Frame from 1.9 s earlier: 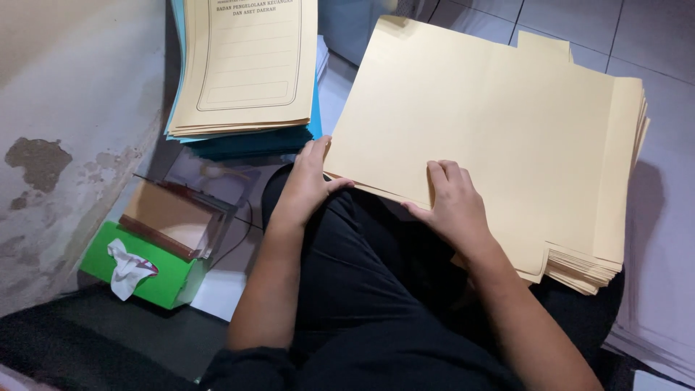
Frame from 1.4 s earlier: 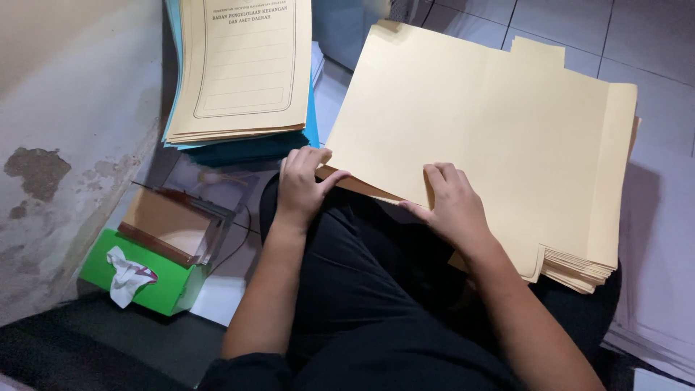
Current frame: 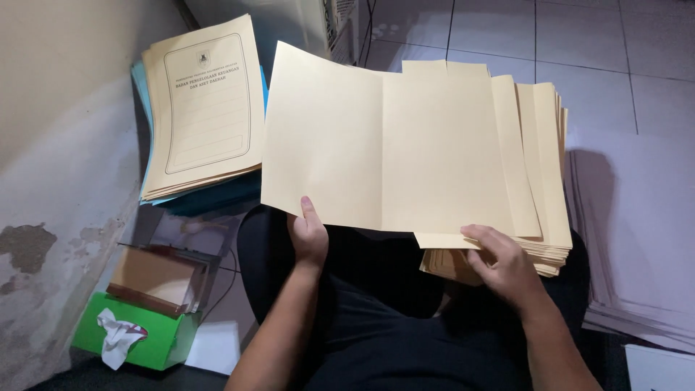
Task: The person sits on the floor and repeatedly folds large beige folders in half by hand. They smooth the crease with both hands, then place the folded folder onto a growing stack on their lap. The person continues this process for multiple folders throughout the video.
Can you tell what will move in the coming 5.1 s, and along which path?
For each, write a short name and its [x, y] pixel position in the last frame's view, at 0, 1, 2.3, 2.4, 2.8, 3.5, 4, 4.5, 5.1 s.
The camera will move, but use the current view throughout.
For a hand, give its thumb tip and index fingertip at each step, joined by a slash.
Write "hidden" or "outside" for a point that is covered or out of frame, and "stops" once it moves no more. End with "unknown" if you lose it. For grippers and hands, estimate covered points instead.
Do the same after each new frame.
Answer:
beige paper folder: [391, 152] [413, 151] [409, 151] [409, 150] [408, 153] [374, 129] [346, 157] stops
left hand: [302, 184]/[310, 193] [447, 218]/[449, 213] [435, 215]/[436, 214] [439, 219]/[437, 216] [443, 237]/[440, 217] [447, 223]/[454, 212] [378, 232]/[397, 208] [431, 239]/[441, 217] [422, 249]/[448, 232]
right hand: [463, 252]/[458, 234] [471, 210]/[477, 193] [440, 204]/[457, 181] [444, 206]/[463, 181] [460, 209]/[483, 185] [449, 233]/[441, 223] [469, 222]/[484, 197] [441, 236]/[448, 209] [445, 211]/[458, 183]

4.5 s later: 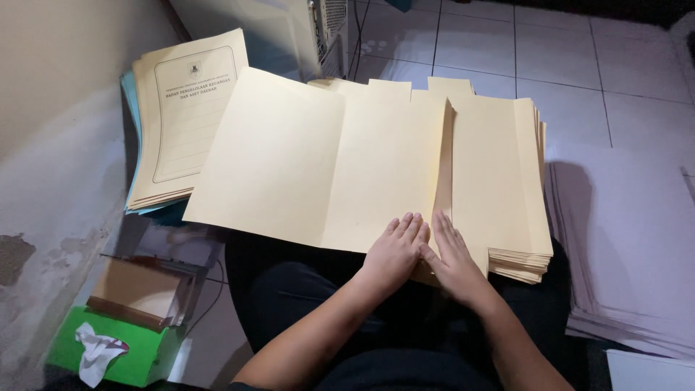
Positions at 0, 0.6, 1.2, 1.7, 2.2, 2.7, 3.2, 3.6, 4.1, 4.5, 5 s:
beige paper folder: [331, 168] [330, 169] [332, 167] [331, 170] [329, 170] [329, 168] [478, 238] [439, 166] [418, 174] [419, 179] [426, 178]
left hand: [418, 248]/[427, 226] [408, 258]/[434, 241] [410, 257]/[431, 235] [408, 254]/[431, 234] [407, 257]/[430, 234] [402, 249]/[428, 224] [420, 302]/[458, 298] [343, 135]/[343, 125] [356, 158]/[340, 141] [392, 160]/[379, 138] [394, 150]/[396, 130]
right hand: [427, 246]/[433, 218] [431, 220]/[443, 194] [440, 133]/[450, 112] [434, 202]/[444, 178] [436, 132]/[448, 112] [447, 155]/[448, 143] [561, 195]/[553, 182] [504, 169]/[533, 155] [467, 176]/[482, 160] [424, 179]/[436, 157] [396, 147]/[402, 127]

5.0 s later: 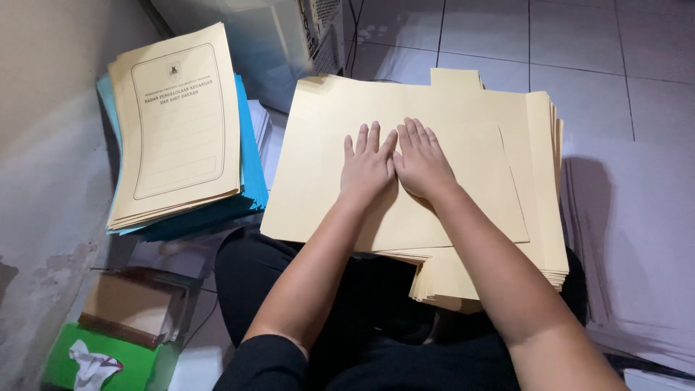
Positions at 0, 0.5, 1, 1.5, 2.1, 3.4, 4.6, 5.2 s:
beige paper folder: [429, 187] [422, 186] [418, 188] [427, 188] [415, 189] [419, 192] [550, 172] [339, 115]
left hand: [393, 157]/[395, 134] [371, 156]/[351, 134] [425, 201]/[422, 175] [385, 141]/[372, 121] [366, 202]/[347, 175] [359, 159]/[360, 139] [368, 263]/[388, 250] [314, 230]/[331, 235]
right hand: [395, 154]/[402, 130] [474, 169]/[498, 147] [425, 190]/[430, 162] [419, 135]/[428, 112] [477, 186]/[504, 162] [483, 215]/[506, 197] [498, 233]/[505, 201] [405, 199]/[401, 176]

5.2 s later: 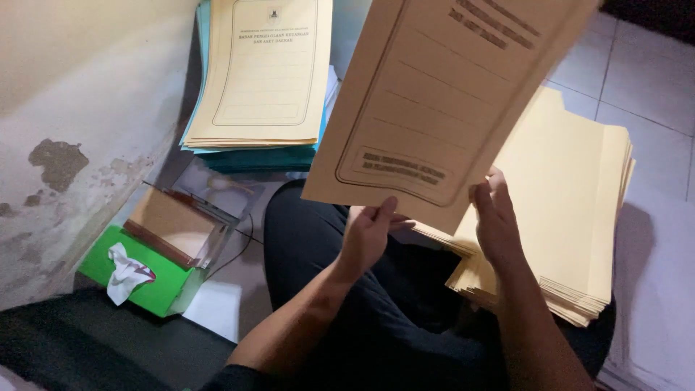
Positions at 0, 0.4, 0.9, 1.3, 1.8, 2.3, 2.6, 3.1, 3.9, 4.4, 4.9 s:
beige paper folder: [440, 92] [258, 52] [281, 69] stops
beige paper folder: [554, 201] [554, 201] [554, 201] [554, 201] [554, 201] outside outside outside [647, 163] [680, 176] [694, 178]
left hand: [393, 191]/[401, 202] [276, 123]/[274, 135] [311, 145]/[315, 162] [382, 188]/[339, 157] [401, 192]/[384, 172] [473, 272]/[495, 266] [472, 268]/[491, 264] [491, 248]/[500, 239] [467, 235]/[480, 229] stops
right hand: [483, 187]/[478, 166] [455, 188]/[448, 184] [452, 189]/[447, 185] [482, 222]/[482, 211] [492, 299]/[503, 249] [500, 304]/[513, 257] [544, 255]/[543, 260] [509, 228]/[529, 210] [489, 216]/[512, 197] [493, 215]/[512, 197] [496, 215]/[517, 195]

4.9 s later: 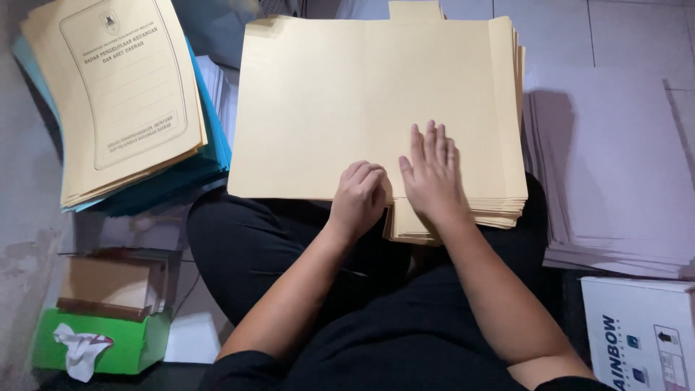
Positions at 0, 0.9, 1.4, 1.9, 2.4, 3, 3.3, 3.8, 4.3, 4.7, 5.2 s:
beige paper folder: [375, 109] [378, 111] [377, 96] [318, 117] [286, 129] [292, 129] [292, 127] [290, 130] [291, 132] [291, 135] [289, 125]
left hand: [379, 185]/[385, 178] [418, 189]/[425, 177] [433, 170]/[446, 161] [350, 195]/[348, 169] [381, 195]/[391, 171] [386, 212]/[408, 186] [391, 218]/[415, 191] [388, 212]/[412, 188] [387, 215]/[411, 188] [392, 214]/[412, 186] [404, 200]/[415, 179]
right hand: [400, 159]/[415, 131] [447, 197]/[446, 172] [454, 171]/[447, 164] [398, 201]/[390, 179] [437, 203]/[445, 155] [411, 164]/[413, 132] [417, 182]/[415, 150] [397, 98]/[407, 73] [403, 128]/[408, 101] [397, 69]/[403, 42] [428, 146]/[422, 126]

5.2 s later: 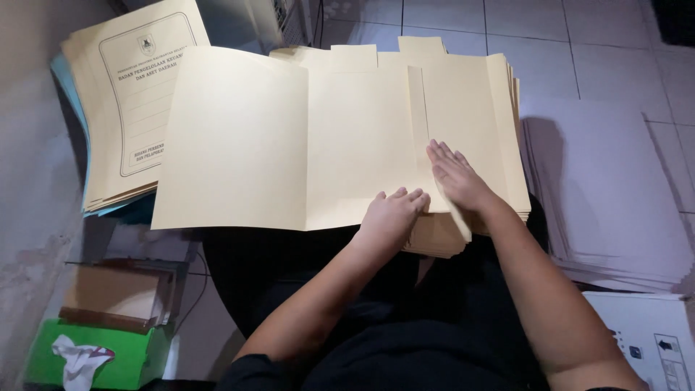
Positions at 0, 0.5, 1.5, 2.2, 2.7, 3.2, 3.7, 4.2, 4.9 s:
beige paper folder: [304, 143] [445, 193] [392, 141] [405, 142] [399, 143] [396, 146] [392, 148] [403, 147] [389, 146]
left hand: [417, 213]/[428, 193] [448, 262]/[485, 262] [390, 159]/[384, 136] [382, 120]/[376, 97] [384, 119]/[366, 95] [386, 114]/[375, 92] [340, 137]/[323, 117] [401, 165]/[392, 138] [325, 113]/[308, 94]
right hand: [440, 163]/[433, 146] [531, 176]/[530, 166] [430, 145]/[439, 128] [384, 119]/[389, 97] [453, 140]/[466, 118] [404, 107]/[419, 84] [442, 116]/[457, 96] [406, 164]/[412, 135] [438, 103]/[451, 82]

